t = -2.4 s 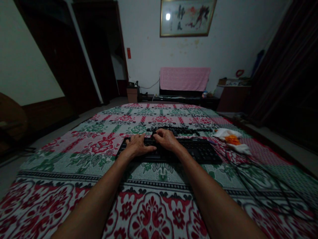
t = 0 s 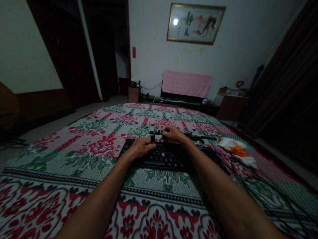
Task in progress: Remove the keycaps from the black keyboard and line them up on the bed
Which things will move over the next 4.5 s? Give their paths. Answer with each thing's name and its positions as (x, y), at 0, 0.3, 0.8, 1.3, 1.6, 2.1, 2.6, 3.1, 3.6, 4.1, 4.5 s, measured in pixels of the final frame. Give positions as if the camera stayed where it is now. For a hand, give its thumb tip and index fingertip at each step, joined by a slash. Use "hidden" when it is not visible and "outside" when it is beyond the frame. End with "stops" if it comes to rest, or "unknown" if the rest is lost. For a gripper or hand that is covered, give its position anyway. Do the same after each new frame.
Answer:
black keycap: (163, 154) (163, 154) (163, 154) (163, 155) (164, 154) (164, 146) (165, 141) (164, 135) hidden hidden hidden
right hand: (163, 134)/(161, 135) (167, 135)/(164, 134) (168, 139)/(169, 145) (165, 158)/(164, 155) (166, 156)/(166, 158) (164, 149)/(164, 150) (166, 143)/(165, 142) (166, 134)/(167, 137) (171, 145)/(166, 141) (170, 146)/(167, 143) (167, 150)/(164, 152)

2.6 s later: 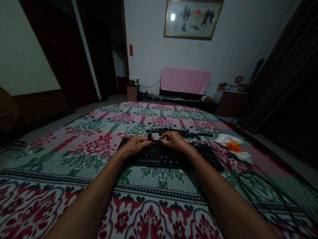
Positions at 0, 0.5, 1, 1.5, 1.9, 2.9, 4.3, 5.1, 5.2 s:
black keycap: (160, 139) (160, 132) hidden hidden hidden hidden hidden hidden hidden
black keycap: hidden hidden hidden hidden (159, 146) (161, 139) stops
right hand: (162, 140)/(161, 140) (163, 132)/(163, 135) (166, 143)/(162, 139) (165, 143)/(162, 141) (162, 148)/(159, 149) (163, 139)/(160, 142) stops

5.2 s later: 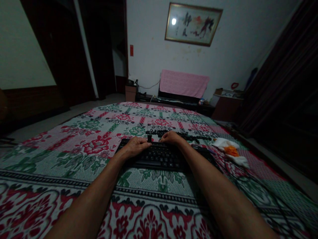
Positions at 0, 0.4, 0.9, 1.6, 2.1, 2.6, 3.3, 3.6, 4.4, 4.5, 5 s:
black keycap: (160, 139) (158, 138) (158, 137) (155, 133) (156, 132) hidden hidden hidden hidden hidden hidden
left hand: (151, 144)/(145, 150) (151, 144)/(144, 149) (152, 144)/(143, 149) (151, 144)/(144, 149) (151, 144)/(143, 149) (151, 144)/(144, 150) (151, 145)/(146, 151) (151, 147)/(152, 152) (146, 144)/(149, 145) (144, 142)/(147, 142) (134, 142)/(137, 142)
right hand: (160, 142)/(162, 143) (159, 140)/(159, 141) (159, 141)/(158, 139) (159, 136)/(157, 135) (159, 136)/(158, 136) (162, 132)/(161, 132) (152, 143)/(150, 137) (152, 142)/(149, 142) stops

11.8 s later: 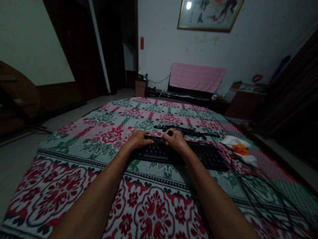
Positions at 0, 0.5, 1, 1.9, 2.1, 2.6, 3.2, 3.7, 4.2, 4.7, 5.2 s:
small black keycap puller: (169, 133) (169, 132) (170, 130) (170, 130) (172, 130) (178, 132) (181, 132) (181, 133) (181, 133) (188, 133) (188, 132)
black keycap: (162, 137) (161, 136) (160, 132) (158, 131) (156, 131) (150, 132) (158, 131) (155, 132) (160, 130) stops
left hand: (152, 142)/(149, 134) (159, 141)/(162, 141) (158, 135)/(158, 135) (156, 135)/(158, 136) (155, 133)/(154, 135) (148, 134)/(151, 133) (156, 134)/(159, 133) (153, 134)/(155, 134) (158, 132)/(159, 131) (159, 131)/(160, 130) (159, 131)/(161, 128)
right hand: (164, 135)/(164, 136) (163, 133)/(163, 135) (163, 130)/(163, 131) (163, 129)/(163, 130) (165, 128)/(165, 129) (173, 130)/(172, 132) (177, 131)/(175, 133) (177, 131)/(175, 133) (177, 131)/(176, 133) (184, 131)/(183, 133) (184, 131)/(182, 133)

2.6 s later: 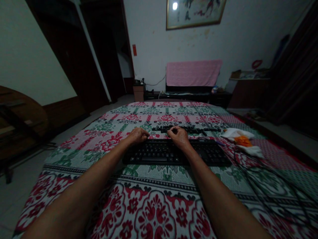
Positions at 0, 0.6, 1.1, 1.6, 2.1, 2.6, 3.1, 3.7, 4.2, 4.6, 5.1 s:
small black keycap puller: (174, 131) (178, 131) (178, 132) (178, 132) (186, 131) (186, 131) (185, 131) (184, 131) (184, 132) (184, 131) (186, 131)
black keycap: (148, 135) (156, 134) (153, 134) (158, 132) (158, 131) (159, 131) hidden hidden hidden hidden hidden
left hand: (146, 137)/(149, 136) (155, 136)/(157, 135) (152, 137)/(153, 137) (157, 134)/(157, 133) (158, 133)/(159, 132) (157, 133)/(159, 130) (144, 132)/(146, 130) (138, 143)/(140, 139) (135, 148)/(142, 139) (136, 149)/(143, 140) (142, 149)/(145, 140)
right hand: (169, 131)/(169, 132) (173, 131)/(172, 133) (173, 131)/(173, 133) (174, 131)/(173, 133) (181, 129)/(180, 132) stops

